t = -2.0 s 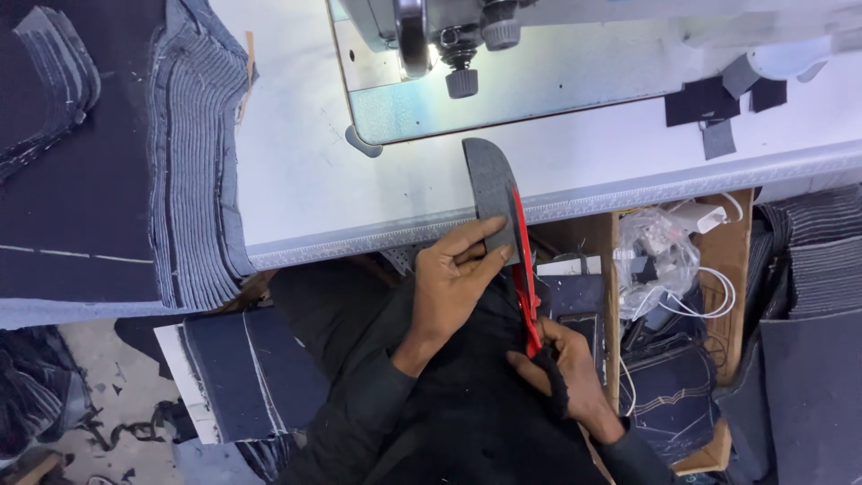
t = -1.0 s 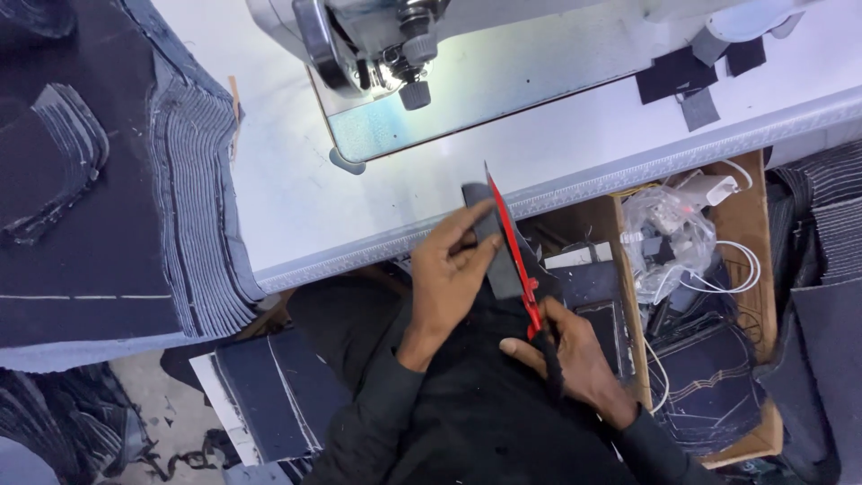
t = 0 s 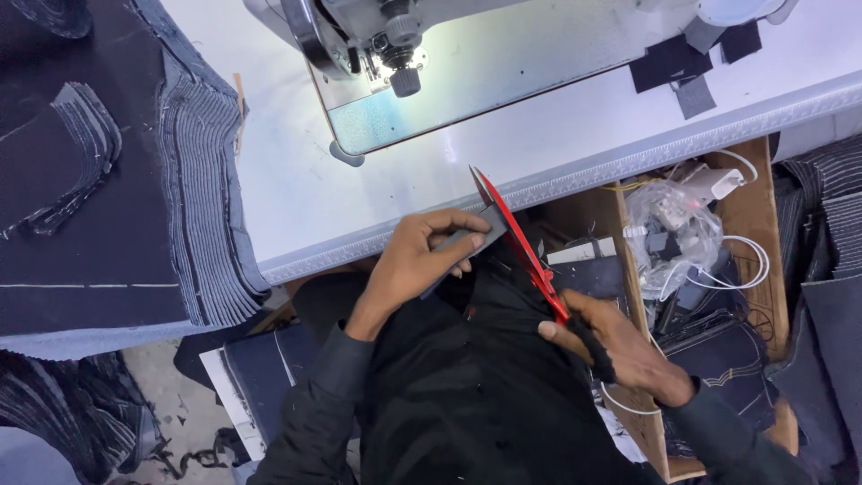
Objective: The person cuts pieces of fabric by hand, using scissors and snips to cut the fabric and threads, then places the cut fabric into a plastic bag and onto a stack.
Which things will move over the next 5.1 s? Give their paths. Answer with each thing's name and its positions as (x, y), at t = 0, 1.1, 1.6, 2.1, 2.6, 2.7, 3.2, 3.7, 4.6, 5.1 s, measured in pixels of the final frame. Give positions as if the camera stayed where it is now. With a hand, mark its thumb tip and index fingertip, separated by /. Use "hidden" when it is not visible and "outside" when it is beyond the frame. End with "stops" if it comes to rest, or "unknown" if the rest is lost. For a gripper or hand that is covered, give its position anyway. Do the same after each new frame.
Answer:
red-handled scissors: (544, 278) (572, 268) (643, 209) (666, 167) (678, 153) (685, 156) (676, 159) stops
grey fabric strip: (467, 240) (503, 180) (604, 100) (641, 68) (636, 66) (632, 64) (624, 73) (626, 76) (633, 62) (634, 77)
left hand: (479, 241)/(486, 230) (520, 174)/(507, 147) (601, 98)/(598, 106) (641, 69)/(643, 64) (642, 55)/(644, 53) (626, 61)/(627, 57) (641, 59)/(628, 74) (631, 67)/(631, 76) (628, 61)/(622, 80) (642, 71)/(634, 89)
right hand: (543, 327)/(560, 329) (569, 325)/(589, 325) (625, 261)/(633, 269) (636, 223)/(639, 225) (664, 205)/(660, 224) (675, 203)/(664, 225) (668, 201)/(658, 225) (662, 201)/(662, 230) (660, 211)/(668, 237) (645, 214)/(650, 222)

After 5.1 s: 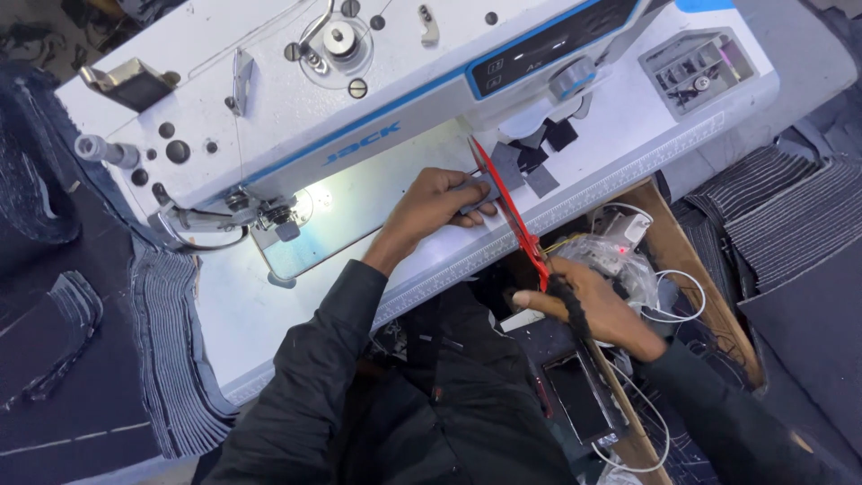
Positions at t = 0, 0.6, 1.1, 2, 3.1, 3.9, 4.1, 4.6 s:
red-handled scissors: (531, 245) (529, 245) (523, 240) (551, 237) (531, 297) (411, 185) stops
grey fabric strip: (482, 189) (468, 179) (477, 182) (464, 179) hidden hidden hidden hidden
curved dark denim piece: (40, 334) (40, 334) (40, 334) (40, 334) (40, 334) (40, 334) (40, 334) (65, 360)
left hand: (482, 185)/(490, 195) (464, 175)/(467, 179) (469, 178)/(476, 187) (453, 172)/(453, 170) (426, 320)/(420, 302) (76, 380)/(55, 374) (77, 371)/(71, 363) (61, 380)/(45, 365)
right hand: (524, 290)/(542, 293) (530, 282)/(553, 301) (522, 279)/(547, 297) (548, 299)/(574, 302) (536, 351)/(553, 352) (437, 287)/(440, 256) (448, 319)/(446, 291) (429, 328)/(428, 305)

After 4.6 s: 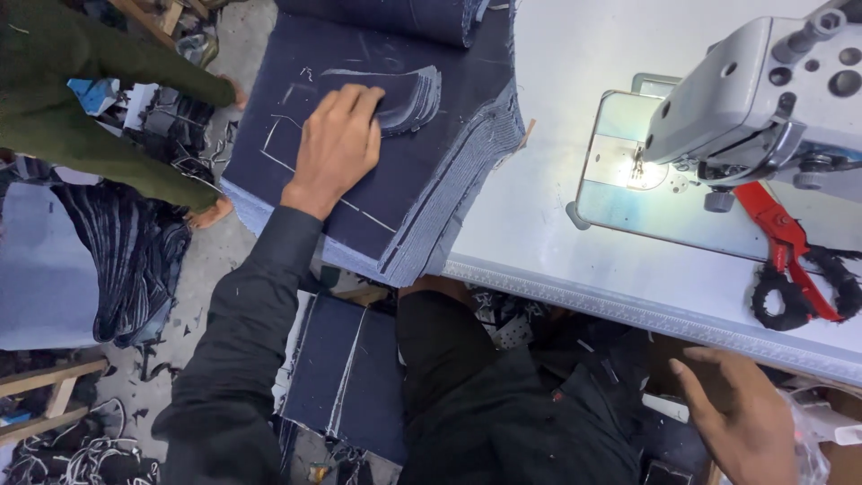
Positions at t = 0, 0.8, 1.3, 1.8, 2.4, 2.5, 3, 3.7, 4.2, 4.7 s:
red-handled scissors: (787, 240) (787, 240) (787, 240) (787, 240) (787, 240) (787, 240) (752, 292) (634, 392) (621, 392) (633, 386)
curved dark denim piece: (373, 100) (575, 304) (609, 357) (616, 319) (635, 312) (639, 307) (653, 304) (686, 291) (686, 289) (701, 308)
left hand: (375, 117)/(377, 94) (571, 300)/(580, 287) (602, 347)/(621, 349) (606, 317)/(591, 316) (612, 324)/(626, 344) (609, 328)/(614, 348) (622, 334)/(624, 318) (656, 333)/(659, 304) (656, 320)/(659, 291) (670, 331)/(677, 296)
right hand: (678, 370)/(696, 352) (593, 297)/(590, 278) (645, 317)/(610, 307) (629, 318)/(628, 308) (744, 315)/(755, 298) (820, 304)/(843, 287) (734, 357)/(746, 354) (615, 438)/(626, 399) (586, 432)/(601, 436) (599, 421)/(619, 432)

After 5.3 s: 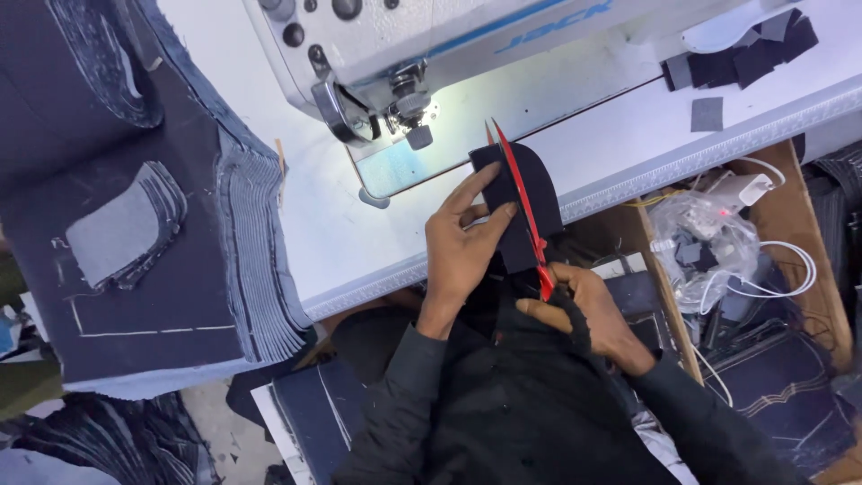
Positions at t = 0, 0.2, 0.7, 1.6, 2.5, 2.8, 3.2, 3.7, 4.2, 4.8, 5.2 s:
red-handled scissors: (539, 245) (534, 225) (561, 230) (671, 222) (686, 196) (680, 201) (678, 193) (684, 194) (673, 191) (677, 196) (676, 200)
curved dark denim piece: (517, 205) (524, 202) (532, 146) (576, 74) stops
straight dark denim strip: hidden hidden (494, 214) (636, 124) (629, 95) (642, 110) (643, 118) (625, 100) (635, 110) (642, 118) (632, 99)
left hand: (511, 209)/(495, 165) (512, 206)/(496, 161) (521, 197)/(514, 161) (637, 124)/(627, 125) (650, 89)/(640, 83) (650, 108)/(646, 118) (649, 112)/(648, 123) (643, 88)/(641, 95) (639, 109)/(636, 115) (641, 120)/(638, 124) (639, 96)/(631, 97)
right hand: (522, 306)/(541, 302) (517, 294)/(538, 288) (538, 290)/(564, 296) (667, 270)/(671, 282) (680, 246)/(696, 256) (678, 242)/(689, 259) (675, 241)/(689, 249) (682, 244)/(687, 251) (674, 241)/(685, 247) (663, 249)/(678, 247) (671, 247)/(678, 251)

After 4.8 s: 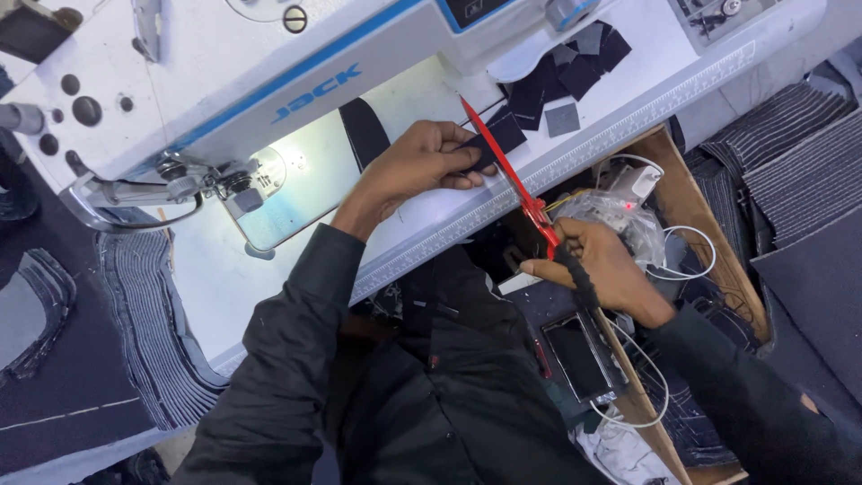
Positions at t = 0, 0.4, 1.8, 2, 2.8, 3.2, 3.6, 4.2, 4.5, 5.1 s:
red-handled scissors: (537, 214) (539, 217) (520, 220) (486, 178) (404, 165) stops
curved dark denim piece: (365, 132) (365, 132) (365, 132) (365, 132) (365, 132) (370, 278) (343, 331) (336, 292) stops
straight dark denim strip: (482, 148) (466, 133) (446, 233) hidden hidden hidden hidden hidden hidden hidden
left hand: (476, 151)/(484, 152) (467, 131)/(470, 129) (439, 231)/(438, 240) (374, 217)/(364, 180) (362, 294)/(348, 268) (391, 324)/(384, 294) (399, 309)/(419, 294) (356, 297)/(364, 272) (379, 312)/(381, 297) (388, 316)/(388, 296)
right hand: (527, 269)/(546, 263) (535, 266)/(549, 266) (517, 273)/(546, 276) (483, 234)/(513, 223) (430, 284)/(422, 286) (432, 285)/(427, 293) (412, 354)/(409, 318) (403, 304)/(404, 309) (414, 302)/(422, 294) (445, 212)/(443, 172)

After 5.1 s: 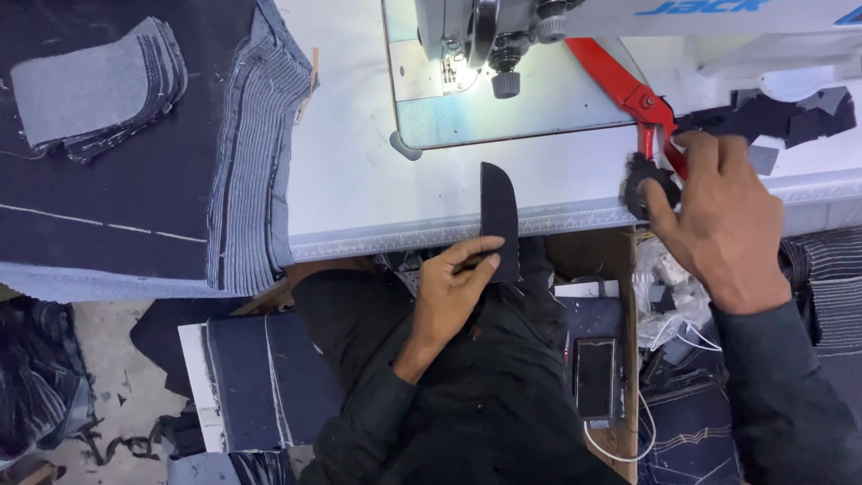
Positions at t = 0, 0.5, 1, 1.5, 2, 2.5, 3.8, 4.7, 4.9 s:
red-handled scissors: (655, 115) (590, 223) (541, 316) (536, 308) (528, 305) (526, 299) (569, 316) (672, 226) (690, 216)
curved dark denim piece: (500, 221) (497, 210) (508, 206) (512, 198) (499, 219) (508, 246) (512, 219) (699, 142) (703, 133)
left hand: (495, 262)/(498, 242) (504, 259)/(503, 232) (519, 260)/(517, 233) (520, 250)/(517, 219) (511, 258)/(508, 223) (511, 264)/(509, 229) (510, 228)/(513, 199) (668, 141)/(667, 140) (684, 133)/(680, 136)
right hand: (648, 185)/(676, 145) (579, 278)/(578, 276) (531, 370)/(538, 347) (512, 364)/(534, 368) (507, 360)/(528, 362) (499, 349)/(524, 352) (564, 363)/(558, 351) (644, 269)/(644, 284) (663, 255)/(653, 268)

